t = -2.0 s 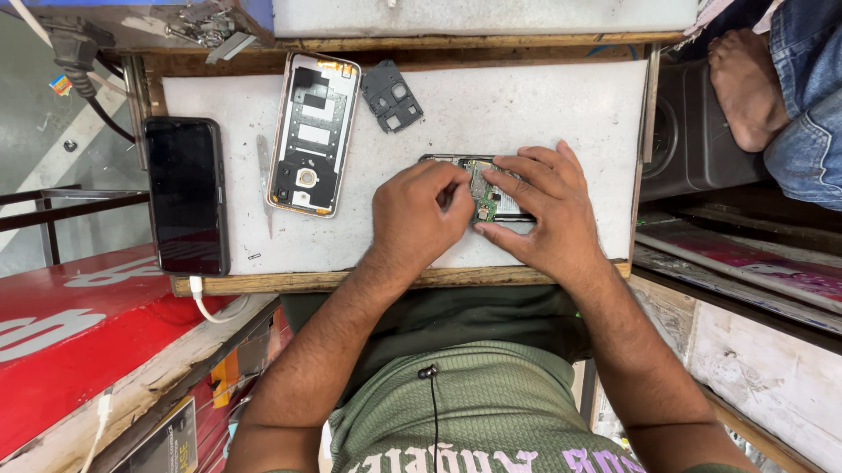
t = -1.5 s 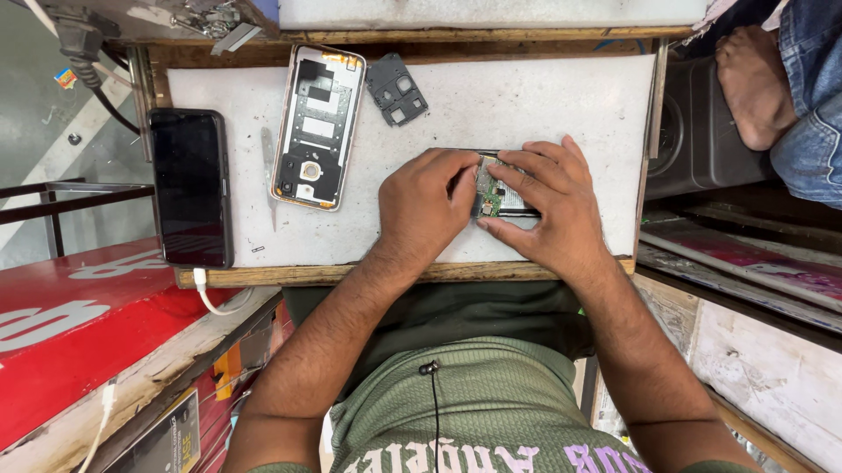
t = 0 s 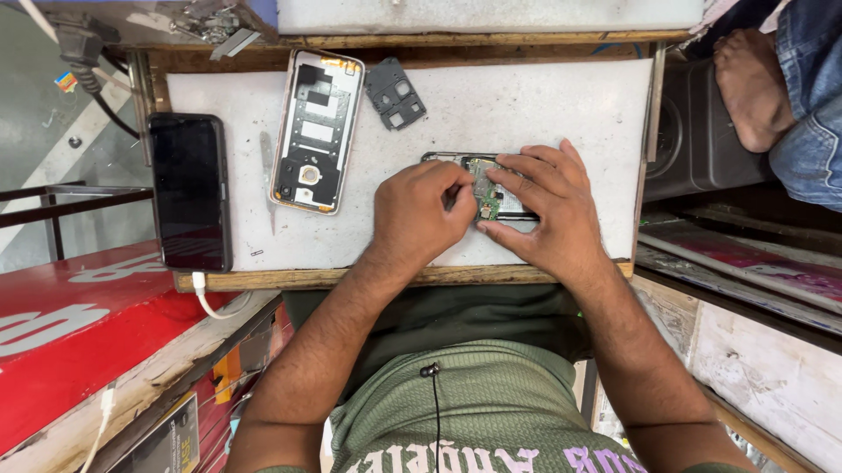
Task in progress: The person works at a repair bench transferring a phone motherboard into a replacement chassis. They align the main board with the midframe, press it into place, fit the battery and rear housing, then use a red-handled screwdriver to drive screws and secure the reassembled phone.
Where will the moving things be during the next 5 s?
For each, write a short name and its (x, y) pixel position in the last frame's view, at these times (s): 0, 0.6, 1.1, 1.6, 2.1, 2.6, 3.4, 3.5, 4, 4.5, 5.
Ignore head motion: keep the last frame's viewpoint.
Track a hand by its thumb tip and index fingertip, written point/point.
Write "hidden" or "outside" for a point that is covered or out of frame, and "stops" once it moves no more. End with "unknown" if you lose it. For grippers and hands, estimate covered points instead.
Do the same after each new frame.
green phone motherboard: (487, 191) (486, 190) (484, 190) (483, 191) (484, 191) (487, 191) (483, 191) (482, 192) (459, 187) (465, 189) (467, 187)
phone chassis with battery: (500, 188) (501, 188) (499, 188) (498, 189) (501, 191) (503, 190) (500, 188) (498, 188) (484, 189) stops
left hand: (467, 188)/(466, 180) (464, 186)/(465, 176) (463, 197)/(465, 191) (463, 194)/(464, 185) (468, 169)/(466, 159) (470, 172)/(467, 163) (430, 188)/(434, 167) (423, 190)/(427, 165) (428, 190)/(436, 175) (451, 184)/(453, 169) (454, 188)/(455, 175)
right hand: (480, 230)/(488, 175) (481, 231)/(489, 174) (479, 231)/(487, 176) (479, 233)/(486, 176) (480, 234)/(488, 176) (481, 232)/(489, 177) (483, 234)/(498, 167) (483, 235)/(501, 163) (453, 233)/(470, 157) (454, 235)/(478, 156) (457, 234)/(482, 158)

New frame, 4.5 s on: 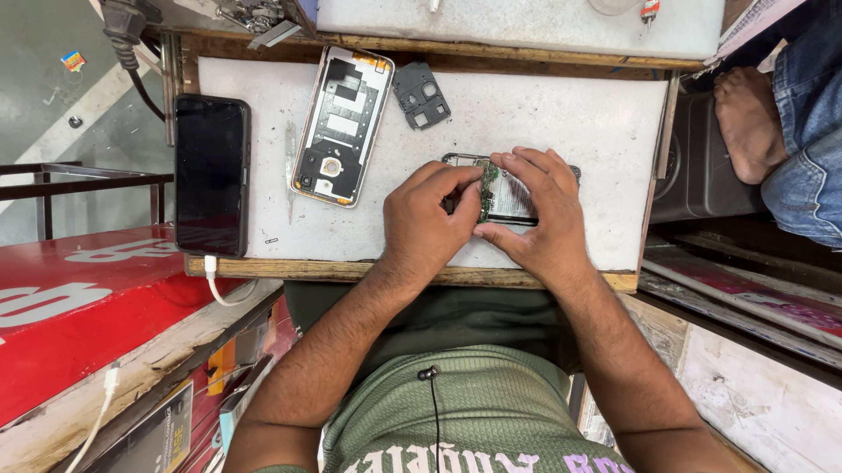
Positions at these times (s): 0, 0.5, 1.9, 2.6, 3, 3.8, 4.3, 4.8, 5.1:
green phone motherboard: (487, 192) (489, 190) (502, 183) (502, 174) (501, 176) (501, 177) (482, 183) (460, 185) (460, 185)
left hand: (474, 185)/(477, 171) (477, 190)/(478, 177) (480, 158)/(491, 153) (486, 147)/(495, 144) (485, 147)/(496, 144) (479, 148)/(491, 146) (417, 172)/(424, 162) (404, 188)/(411, 170) (331, 171)/(330, 160)
right hand: (471, 236)/(503, 160) (474, 236)/(507, 162) (512, 195)/(523, 160) (511, 186)/(521, 149) (510, 188)/(520, 150) (510, 189)/(518, 152) (510, 215)/(509, 177) (540, 186)/(543, 162) (508, 187)/(506, 165)

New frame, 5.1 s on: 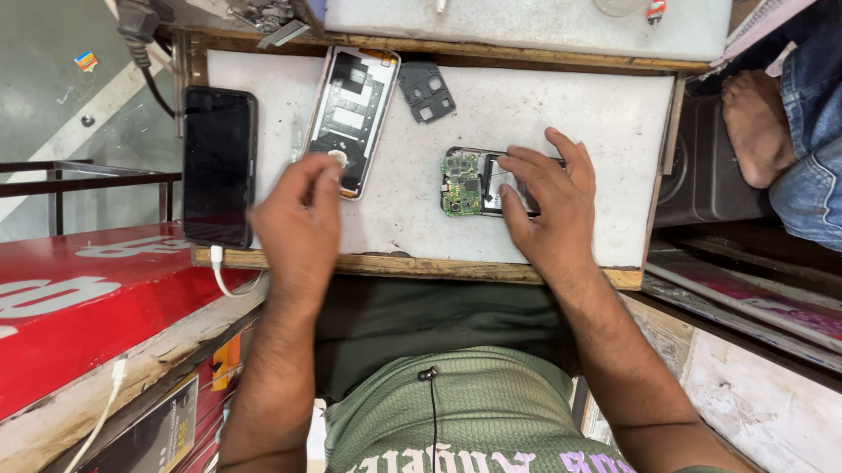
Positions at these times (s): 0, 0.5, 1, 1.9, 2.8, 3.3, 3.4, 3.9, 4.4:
green phone motherboard: (462, 183) (462, 183) (469, 182) (478, 187) (489, 189) stops
phone chassis with battery: (507, 184) (509, 187) (519, 184) (513, 177) (520, 174) stops
left hand: (331, 169)/(331, 158) (311, 79)/(299, 69) (477, 199)/(459, 159) (487, 187)/(492, 159) (511, 188)/(507, 169) stops
right hand: (508, 187)/(506, 165) (517, 184)/(522, 172) (526, 176)/(526, 170) (513, 184)/(517, 185) (517, 185)/(522, 186) stops

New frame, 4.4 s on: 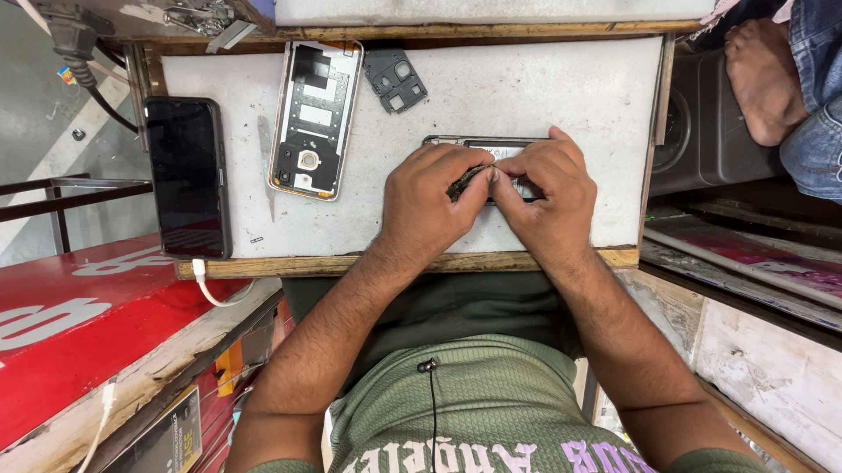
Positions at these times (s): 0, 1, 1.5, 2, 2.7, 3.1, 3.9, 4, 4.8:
green phone motherboard: (468, 179) (466, 178) (444, 171) (442, 176) (437, 185) (437, 180) (442, 179) (441, 180) (435, 184)
phone chassis with battery: (495, 166) (495, 162) (495, 173) (489, 176) (476, 183) stops
left hand: (487, 174)/(484, 157) (483, 172)/(482, 159) (431, 173)/(426, 132) (423, 193)/(420, 146) (418, 194)/(418, 154) (420, 190)/(411, 177) (421, 178)/(418, 165) (420, 178)/(416, 166) (413, 219)/(411, 190)
right hand: (495, 170)/(503, 175) (490, 176)/(495, 171) (535, 161)/(528, 133) (451, 214)/(452, 153) (440, 221)/(433, 148) (441, 213)/(442, 140) (445, 215)/(439, 157) (444, 220)/(438, 160) (444, 230)/(430, 185)

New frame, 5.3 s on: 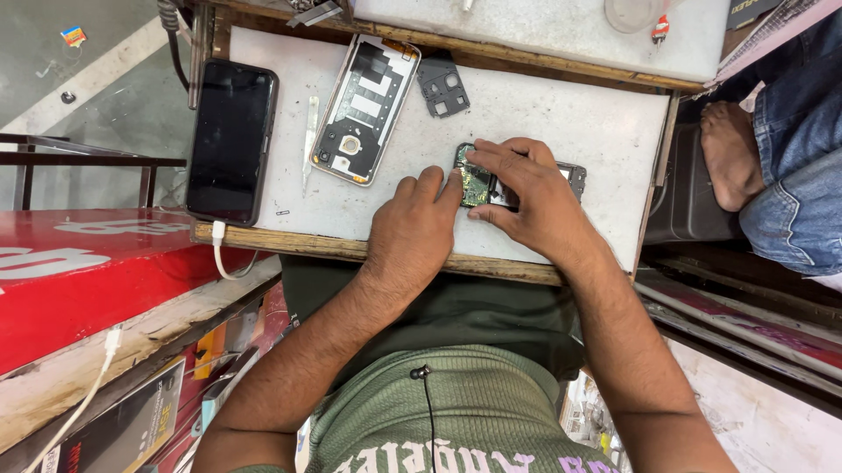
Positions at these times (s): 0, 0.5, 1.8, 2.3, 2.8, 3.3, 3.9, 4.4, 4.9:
black plastic motherboard cover: (442, 85) (442, 85) (442, 85) (442, 85) (442, 85) (442, 85) (442, 85) (447, 79) (433, 155)
left hand: (445, 208)/(453, 174) (450, 214)/(461, 182) (456, 224)/(474, 189) (467, 224)/(481, 186) (459, 223)/(480, 192) (394, 181)/(387, 156) (398, 153)/(382, 119) (451, 100)/(454, 68) (429, 181)/(431, 166)
right hand: (471, 224)/(468, 155) (477, 216)/(472, 147) (530, 168)/(504, 132) (524, 169)/(502, 132) (514, 172)/(495, 144) (512, 192)/(491, 177) (510, 187)/(487, 174) (535, 176)/(501, 156) (511, 180)/(506, 150)

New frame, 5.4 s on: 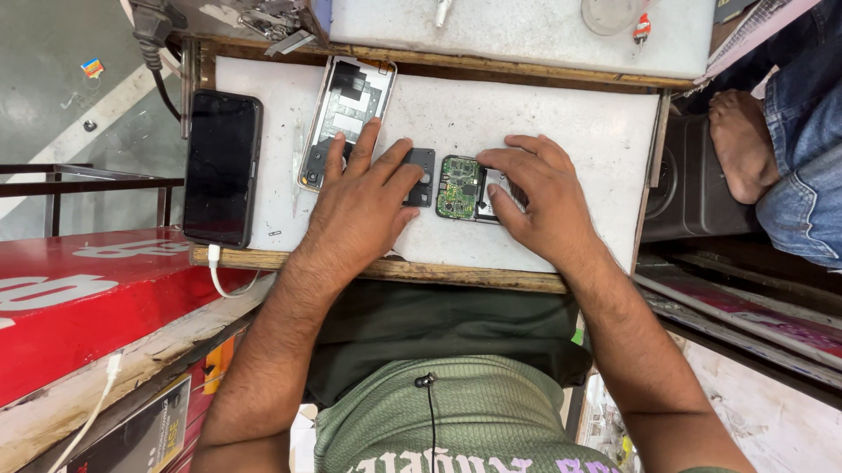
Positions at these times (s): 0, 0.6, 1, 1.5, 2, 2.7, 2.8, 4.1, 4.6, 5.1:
phone chassis with battery: (500, 193) (504, 190) (498, 186) (501, 184) (500, 183) (497, 185) (498, 187) (479, 193) stops
black plastic motherboard cover: (414, 177) (462, 183) (463, 183) (461, 182) (461, 182) (459, 182) (459, 184) (487, 148) stops
left hand: (414, 217)/(417, 173) (462, 219)/(467, 174) (462, 219)/(467, 175) (457, 245)/(453, 200) (452, 248)/(469, 213) (456, 248)/(468, 212) (456, 246)/(468, 212) (454, 160)/(464, 138) (454, 160)/(464, 153) (461, 176)/(467, 151)
right hand: (495, 190)/(485, 160) (543, 156)/(530, 134) (506, 172)/(497, 157) (486, 188)/(484, 167) (484, 195)/(484, 169) (488, 189)/(482, 169) (487, 191)/(481, 170) (512, 180)/(513, 127) (512, 173)/(500, 141) (519, 168)/(505, 146)

